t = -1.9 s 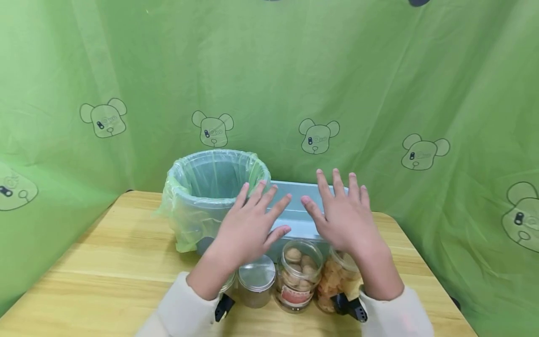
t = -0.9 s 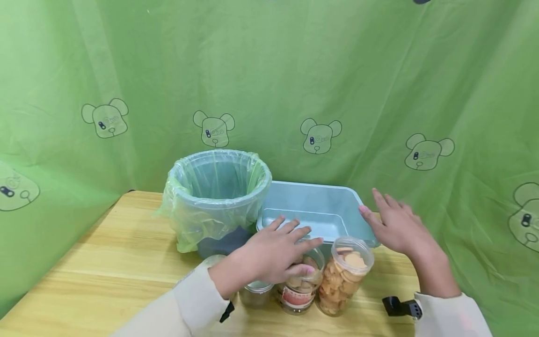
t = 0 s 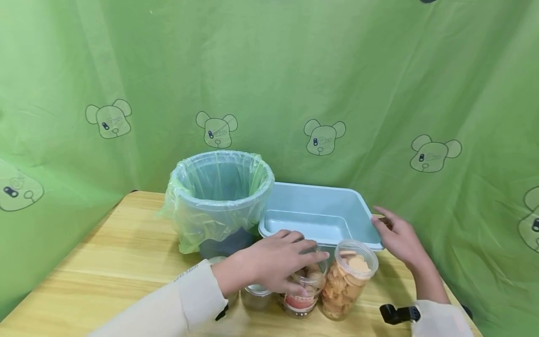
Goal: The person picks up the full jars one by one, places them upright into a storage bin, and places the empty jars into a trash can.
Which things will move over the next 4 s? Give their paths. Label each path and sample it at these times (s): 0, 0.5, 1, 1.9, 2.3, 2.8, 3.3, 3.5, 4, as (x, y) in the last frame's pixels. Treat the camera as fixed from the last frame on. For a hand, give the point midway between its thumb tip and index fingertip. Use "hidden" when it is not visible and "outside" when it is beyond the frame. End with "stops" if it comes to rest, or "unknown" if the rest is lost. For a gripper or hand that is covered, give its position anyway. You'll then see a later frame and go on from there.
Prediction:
clear cookie jar with red label: (303, 285) (304, 286) (303, 290) (302, 290) (303, 288) (307, 278) (313, 253) (312, 238) (312, 209)
left hand: (331, 273) (328, 276) (329, 280) (330, 281) (331, 275) (337, 260) (342, 234) (343, 220) (343, 194)

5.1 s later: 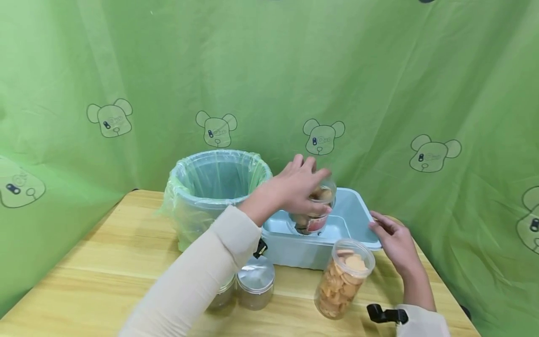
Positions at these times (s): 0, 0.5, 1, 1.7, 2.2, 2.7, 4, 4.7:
clear cookie jar with red label: (312, 205) (307, 212) (305, 215) (303, 221) (302, 222) (301, 222) hidden (298, 220)
left hand: (343, 192) (337, 201) (333, 208) (327, 217) (324, 218) (325, 217) (353, 224) (383, 256)

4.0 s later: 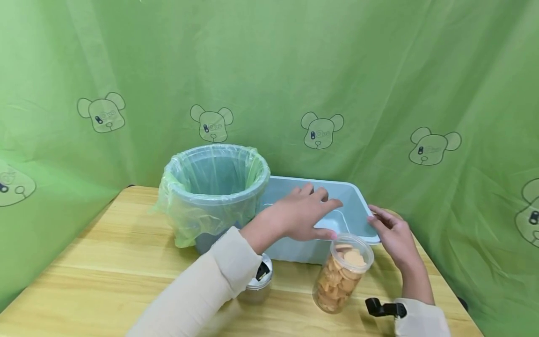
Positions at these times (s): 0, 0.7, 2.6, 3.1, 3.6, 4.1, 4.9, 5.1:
clear jar of orange crackers: (343, 273) (343, 273) (352, 275) (361, 260) (370, 235) (370, 206) (352, 201) (349, 205)
left hand: (352, 219) (382, 252) (385, 271) (397, 257) (404, 223) (407, 200) (385, 191) (382, 195)

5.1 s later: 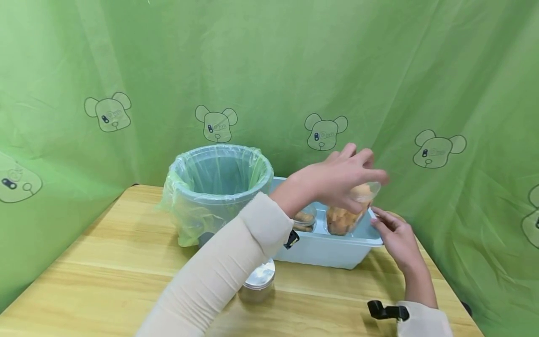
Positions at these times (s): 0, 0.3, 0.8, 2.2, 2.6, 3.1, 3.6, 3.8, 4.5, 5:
clear jar of orange crackers: (352, 206) (348, 208) (342, 216) (338, 222) stops
left hand: (385, 197) (380, 201) (372, 212) (367, 218) (367, 218) (367, 216) (368, 208) (364, 203) (329, 184) (289, 177)

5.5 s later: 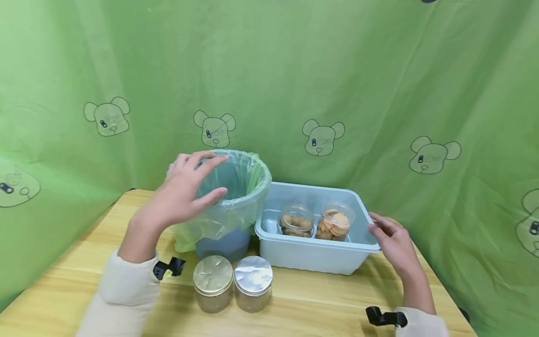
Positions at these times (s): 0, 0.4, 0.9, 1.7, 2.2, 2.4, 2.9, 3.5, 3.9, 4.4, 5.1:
left hand: (241, 174) (206, 169) (180, 170) (184, 176) stops
right hand: (381, 216) (381, 217) (381, 217) (381, 217) (381, 216) (386, 212) (387, 191) (339, 193) (306, 213) (274, 249) (255, 284)

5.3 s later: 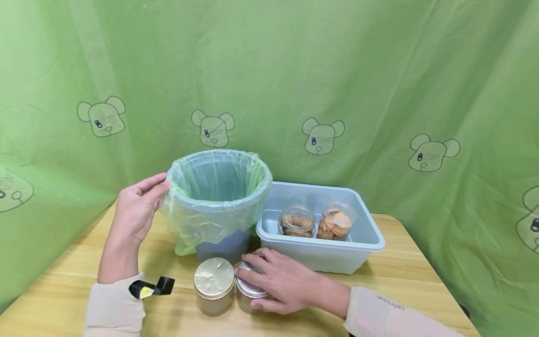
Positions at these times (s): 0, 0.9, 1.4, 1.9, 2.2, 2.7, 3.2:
empty jar with silver lid: (253, 286) (263, 288) (265, 282) (267, 270) (267, 260) (268, 235) hidden
right hand: (257, 285) (268, 294) (271, 285) (270, 270) (270, 259) (269, 231) unknown

